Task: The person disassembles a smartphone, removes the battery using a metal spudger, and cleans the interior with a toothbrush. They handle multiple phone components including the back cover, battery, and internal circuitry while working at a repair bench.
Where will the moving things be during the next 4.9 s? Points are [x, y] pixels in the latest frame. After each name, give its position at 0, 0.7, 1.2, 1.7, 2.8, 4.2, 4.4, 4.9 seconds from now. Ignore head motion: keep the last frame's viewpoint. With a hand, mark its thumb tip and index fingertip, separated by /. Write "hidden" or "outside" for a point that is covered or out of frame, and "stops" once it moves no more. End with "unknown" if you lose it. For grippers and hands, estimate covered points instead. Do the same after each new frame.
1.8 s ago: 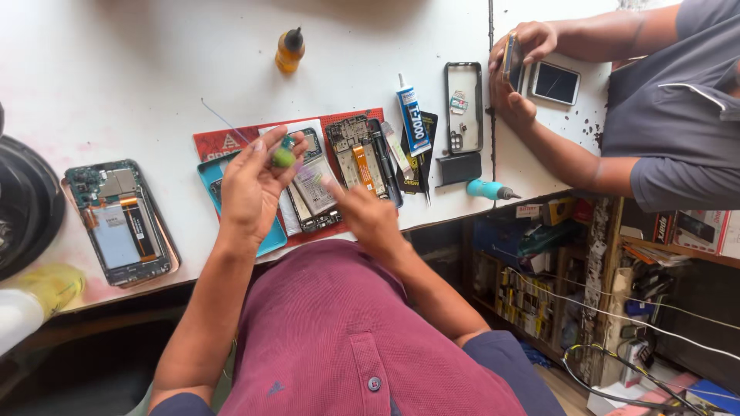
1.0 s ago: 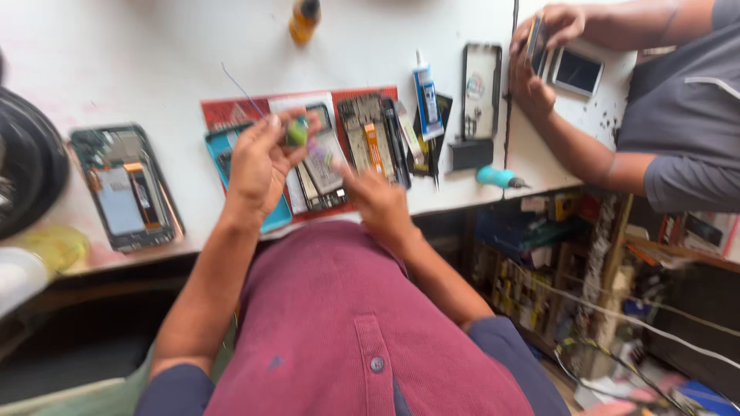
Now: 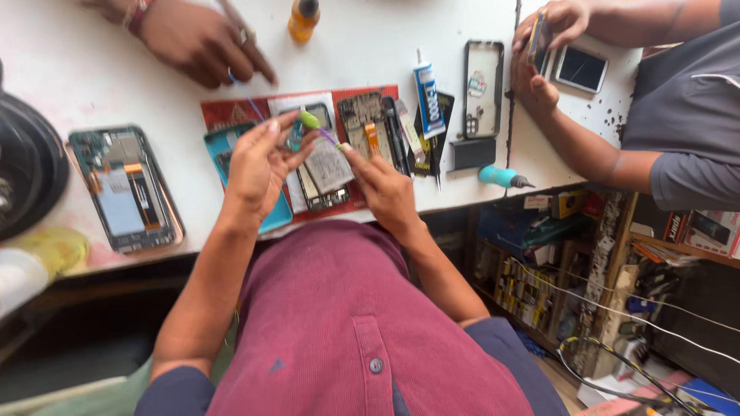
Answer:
green and purple toothbrush: [347, 150] [420, 106] [414, 115] stops
small green circuit board with antenna wire: [295, 136] [287, 132] [309, 150] [320, 145] [353, 170] [301, 183] [301, 192] hidden
left hand: [275, 127]/[301, 119] [264, 119]/[295, 113] [286, 125]/[319, 126] [309, 120]/[339, 120] [343, 161]/[343, 144] [321, 181]/[314, 181] [328, 186]/[322, 188] [351, 178]/[345, 174]
right hand: [355, 186]/[341, 159] [426, 132]/[431, 109] [326, 164]/[338, 133] [427, 124]/[462, 106] [364, 180]/[371, 172] [352, 205]/[391, 160] [349, 199]/[386, 155] [361, 197]/[392, 157]

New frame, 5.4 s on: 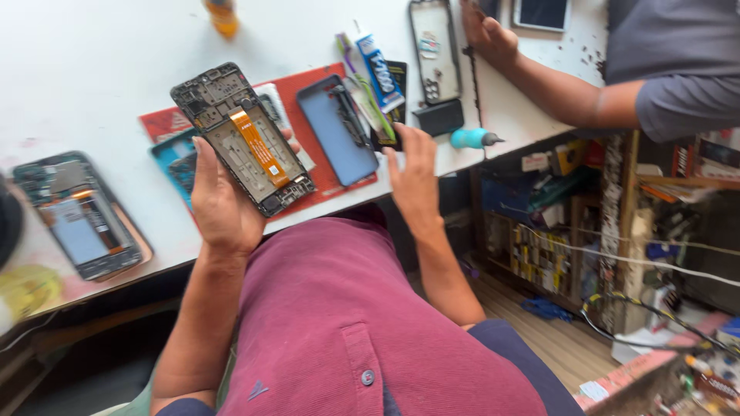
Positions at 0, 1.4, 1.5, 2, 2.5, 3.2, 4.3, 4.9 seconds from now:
green and purple toothbrush: [365, 87] [365, 87] [365, 87] [369, 82] [275, 191] [295, 189] [371, 104] [384, 93]
phone frame with orange flex cable: [242, 140] [162, 125] [155, 125] [157, 132] [132, 114] [137, 114] [139, 119] [156, 111]
left hand: [191, 140]/[253, 111] [112, 162]/[182, 116] [110, 158]/[180, 114] [95, 159]/[162, 104] [83, 165]/[133, 93] [88, 153]/[140, 89] [75, 139]/[133, 77] [123, 143]/[160, 90]
right hand: [387, 150]/[399, 125] [360, 160]/[361, 135] [358, 154]/[360, 136] [389, 121]/[386, 101] [315, 212]/[282, 191] [329, 205]/[295, 185] [378, 123]/[373, 99] [349, 150]/[351, 122]

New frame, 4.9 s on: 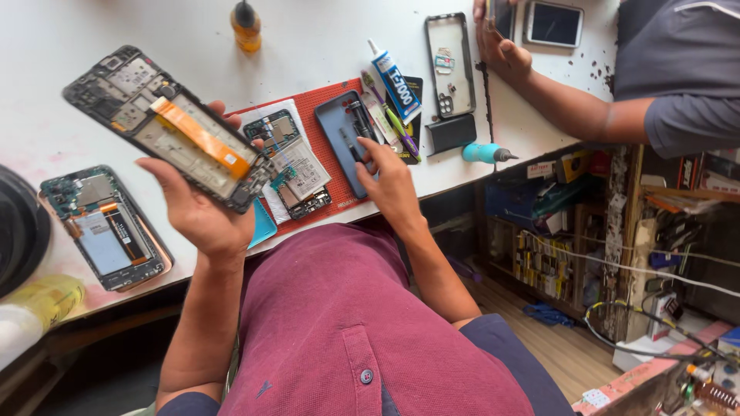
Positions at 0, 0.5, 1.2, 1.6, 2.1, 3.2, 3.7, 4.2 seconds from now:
phone frame with orange flex cable: [170, 129] [183, 149] [212, 174] [215, 189] [184, 214] [202, 211] [202, 210] [206, 203]
black tweezers: [353, 151] [399, 141] [414, 164] [436, 196] [411, 210] [402, 225] stops
left hand: [139, 165]/[176, 110] [201, 201]/[160, 112] [255, 233]/[161, 115] [267, 259]/[177, 129] [100, 272]/[149, 160] [276, 281]/[165, 155] [276, 278]/[161, 151] [277, 267]/[162, 147]
right hand: [357, 165]/[360, 137] [402, 149]/[398, 123] [413, 171]/[415, 160] [407, 212]/[418, 190] [370, 223]/[390, 201] [360, 227]/[381, 215] stops

